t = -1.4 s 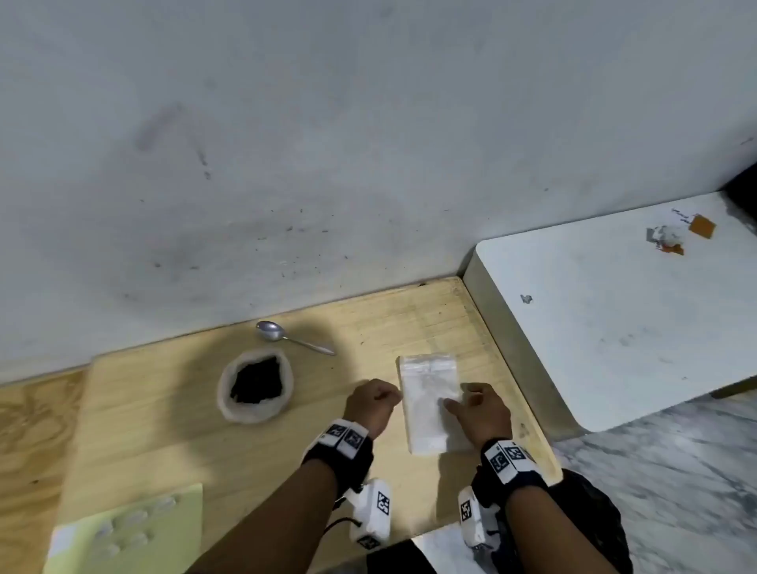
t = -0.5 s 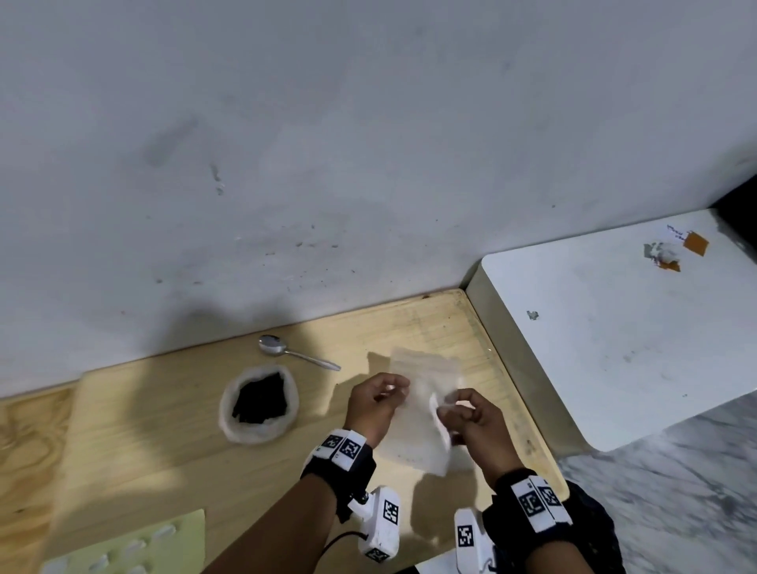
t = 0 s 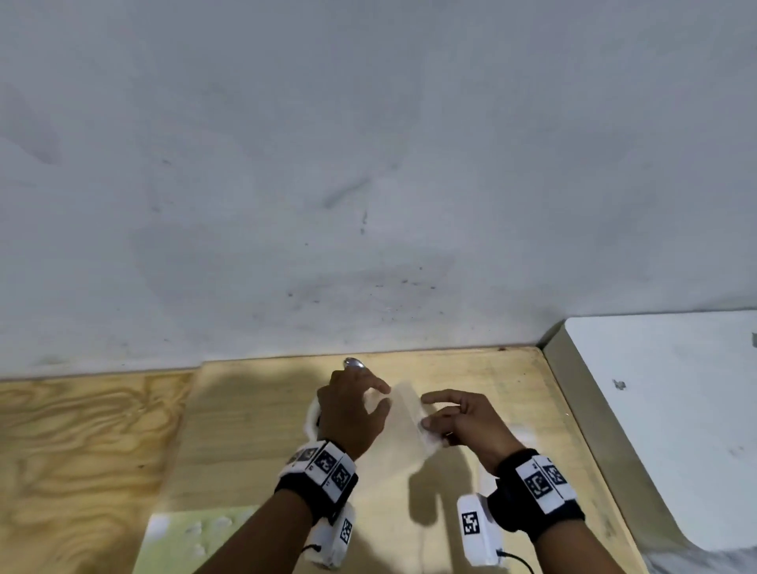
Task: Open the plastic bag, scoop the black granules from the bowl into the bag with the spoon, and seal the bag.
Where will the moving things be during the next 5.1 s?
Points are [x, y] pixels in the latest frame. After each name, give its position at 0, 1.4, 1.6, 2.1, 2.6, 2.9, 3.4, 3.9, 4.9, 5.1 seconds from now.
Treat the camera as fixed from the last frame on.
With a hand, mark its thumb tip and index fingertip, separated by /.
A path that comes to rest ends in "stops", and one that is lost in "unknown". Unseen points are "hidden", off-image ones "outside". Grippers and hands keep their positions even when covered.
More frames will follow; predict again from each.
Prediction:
clear zip plastic bag: [400, 432] [358, 407] [359, 418] [353, 420] [332, 411] [330, 406] [321, 408] [313, 416] [305, 423] [304, 421]
metal spoon: [355, 365] [355, 365] [355, 365] [355, 365] [355, 365] [374, 379] [372, 382] [393, 362] [370, 413] [370, 411]
left hand: [390, 406]/[388, 399] [384, 449]/[351, 368] [372, 454]/[354, 377] [361, 449]/[354, 382] [352, 436]/[333, 397] [348, 428]/[330, 387] [340, 429]/[321, 386] [333, 439]/[313, 395] [324, 444]/[304, 403] [324, 443]/[300, 397]
right hand: [425, 427]/[422, 406] [375, 401]/[364, 397] [357, 418]/[357, 412] [356, 421]/[355, 415] [390, 395]/[387, 395] [396, 391]/[398, 385] [397, 394]/[398, 396] [413, 364]/[411, 365] [376, 413]/[389, 420] [380, 410]/[388, 414]

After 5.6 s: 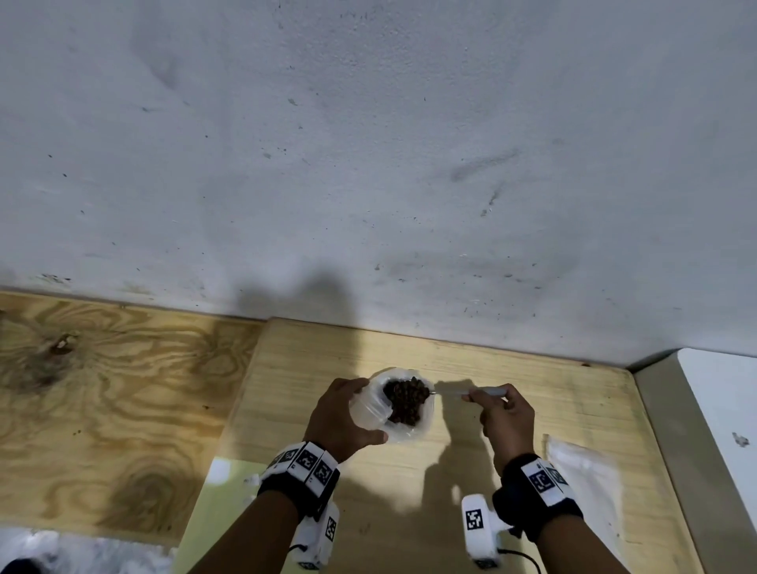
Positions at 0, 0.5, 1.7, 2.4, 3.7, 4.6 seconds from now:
metal spoon: [452, 393] [430, 393] [432, 405] [453, 393] [428, 412] [450, 410]
left hand: [389, 439]/[367, 385] [399, 435]/[379, 382] [394, 430]/[377, 399] [391, 443]/[372, 387] [387, 429]/[366, 383] [393, 454]/[371, 397]
right hand: [474, 393]/[485, 400] [436, 388]/[459, 401] [442, 418]/[455, 425] [481, 390]/[491, 399] [434, 419]/[452, 432] [477, 410]/[491, 418]

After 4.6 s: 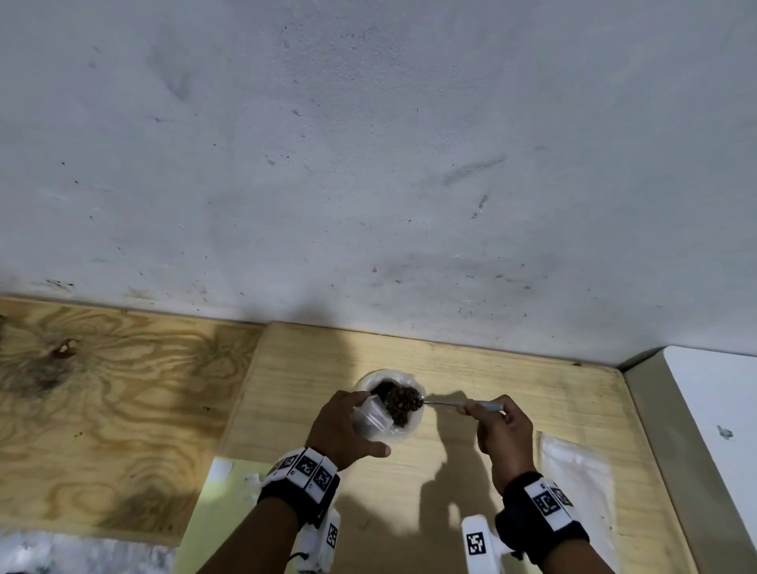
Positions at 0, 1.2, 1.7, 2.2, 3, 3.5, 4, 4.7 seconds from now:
clear zip plastic bag: [373, 418] [382, 420] [378, 412] [398, 407] [409, 411] [408, 408] [401, 434] [383, 562]
metal spoon: [445, 404] [445, 410] [423, 413] [426, 416] [432, 420] stops
left hand: [391, 449]/[369, 395] [399, 455]/[373, 402] [403, 439]/[377, 380] [394, 384]/[383, 362] [402, 370]/[403, 376] [391, 373]/[395, 381] [379, 404]/[374, 385] outside/[366, 542]
right hand: [472, 405]/[485, 412] [465, 414]/[479, 424] [437, 415]/[453, 406] [421, 378]/[420, 376] [420, 375]/[421, 371] [436, 375]/[444, 389] [424, 451]/[422, 432] outside/[409, 551]

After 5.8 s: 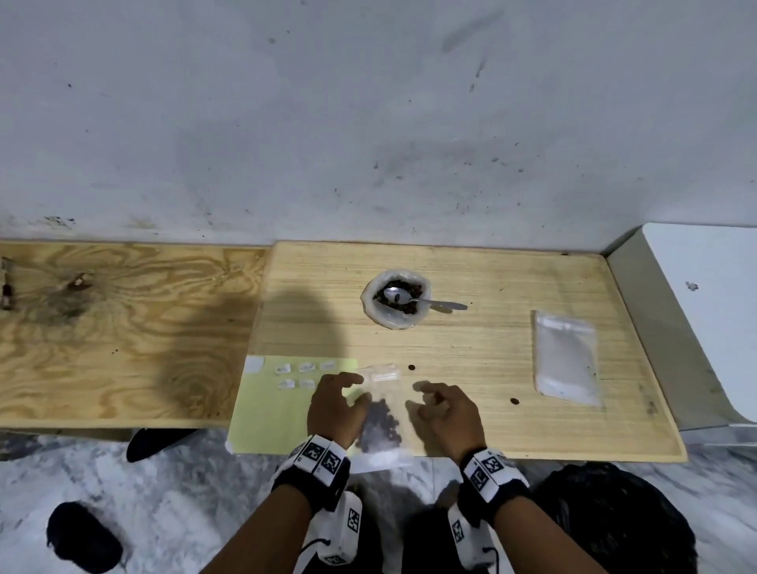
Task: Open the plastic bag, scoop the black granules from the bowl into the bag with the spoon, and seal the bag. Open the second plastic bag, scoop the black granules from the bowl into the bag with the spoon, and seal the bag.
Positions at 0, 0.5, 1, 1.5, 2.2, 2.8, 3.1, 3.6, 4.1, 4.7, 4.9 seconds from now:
clear zip plastic bag: [565, 357] [555, 360] [552, 363] [531, 351] [418, 316] [424, 307] [428, 291] [429, 300] [408, 315] [372, 312] [373, 310]
metal spoon: [422, 301] [422, 301] [422, 301] [422, 301] [422, 301] [422, 301] [422, 301] [422, 301] [422, 301] [419, 300] [428, 285]
left hand: [367, 396]/[365, 384] [546, 350]/[543, 349] [555, 346]/[548, 340] [527, 316]/[544, 310] [432, 281]/[419, 304] [414, 290]/[407, 301] [464, 314]/[419, 249] [451, 322]/[431, 260] [428, 326]/[411, 285] [394, 300]/[381, 294] [395, 295]/[382, 297]
right hand: [412, 406]/[415, 392] [588, 367]/[598, 362] [595, 357]/[602, 356] [569, 349]/[575, 336] [433, 309]/[430, 293] [444, 288]/[446, 289] [456, 283]/[460, 270] [450, 294]/[439, 294] [435, 302]/[425, 295] [434, 301]/[443, 305] [444, 283]/[447, 283]

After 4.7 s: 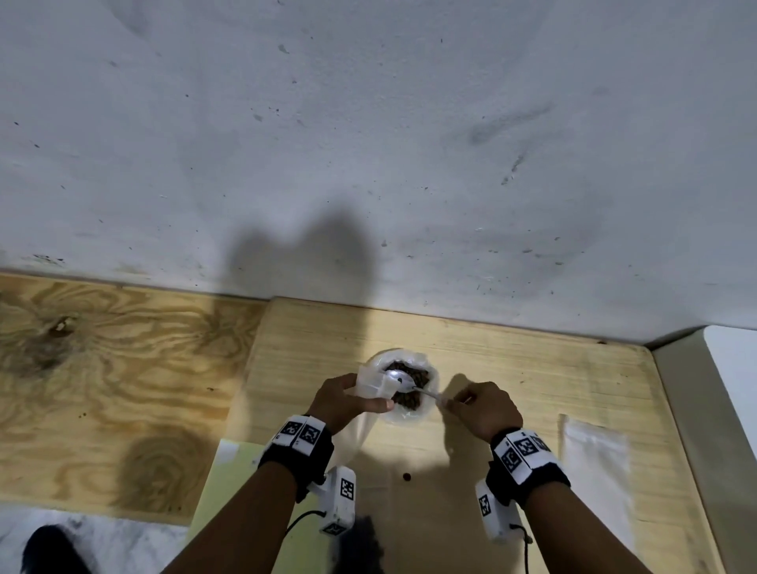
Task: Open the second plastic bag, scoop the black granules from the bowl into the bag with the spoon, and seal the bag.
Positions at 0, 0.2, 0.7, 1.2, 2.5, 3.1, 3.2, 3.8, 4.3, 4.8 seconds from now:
metal spoon: [425, 392] [437, 379] [438, 394] [444, 393] [447, 383] [425, 397] [428, 398] [459, 382] [427, 391] [451, 385]
left hand: [392, 407]/[381, 386] [395, 399]/[381, 388] [397, 401]/[382, 384] [391, 409]/[383, 387] [387, 427]/[369, 390] [393, 424]/[378, 387] [392, 425]/[379, 388] [392, 429]/[371, 382] [407, 433]/[381, 383] [401, 432]/[378, 386]
right hand: [441, 400]/[453, 403] [455, 381]/[459, 384] [454, 397]/[459, 405] [454, 394]/[454, 396] [458, 389]/[469, 407] [431, 400]/[447, 416] [430, 401]/[448, 417] [473, 387]/[486, 399] [436, 398]/[453, 409] [456, 391]/[470, 408]

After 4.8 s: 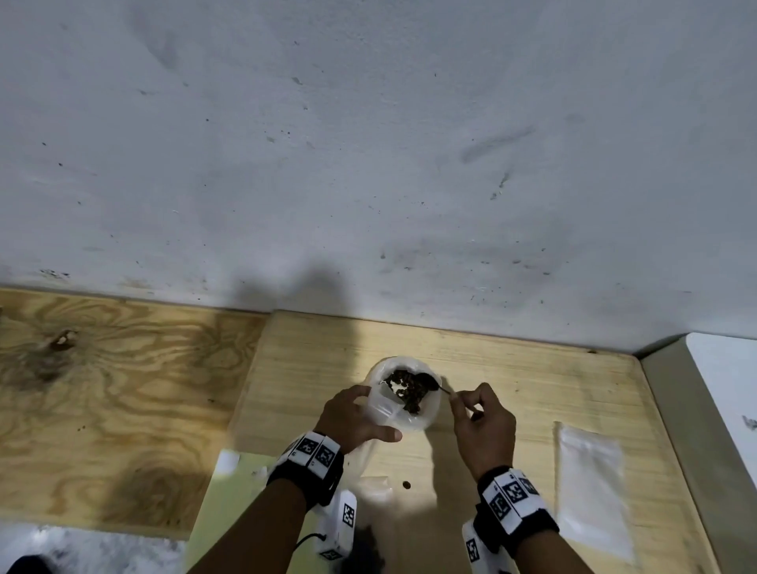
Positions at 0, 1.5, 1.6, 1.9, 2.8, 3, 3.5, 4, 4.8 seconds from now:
clear zip plastic bag: [378, 412] [404, 427] [406, 427] [406, 427] [392, 409] [407, 409] [421, 429] [431, 432] [413, 436]
metal spoon: [448, 392] [464, 424] [467, 426] [463, 429] [435, 417] [444, 425] [473, 449] [473, 449] hidden
left hand: [401, 437]/[378, 394] [430, 452]/[397, 406] [431, 452]/[396, 405] [433, 450]/[395, 407] [425, 442]/[379, 377] [438, 439]/[393, 374] [394, 377]/[396, 389] [427, 387]/[408, 405] [389, 381]/[390, 402]
right hand: [454, 396]/[468, 412] [483, 427]/[506, 443] [484, 428]/[509, 447] [479, 438]/[504, 455] [448, 413]/[458, 407] [425, 415]/[429, 399] [451, 391]/[455, 394] [442, 399]/[453, 402] [441, 420]/[462, 419]

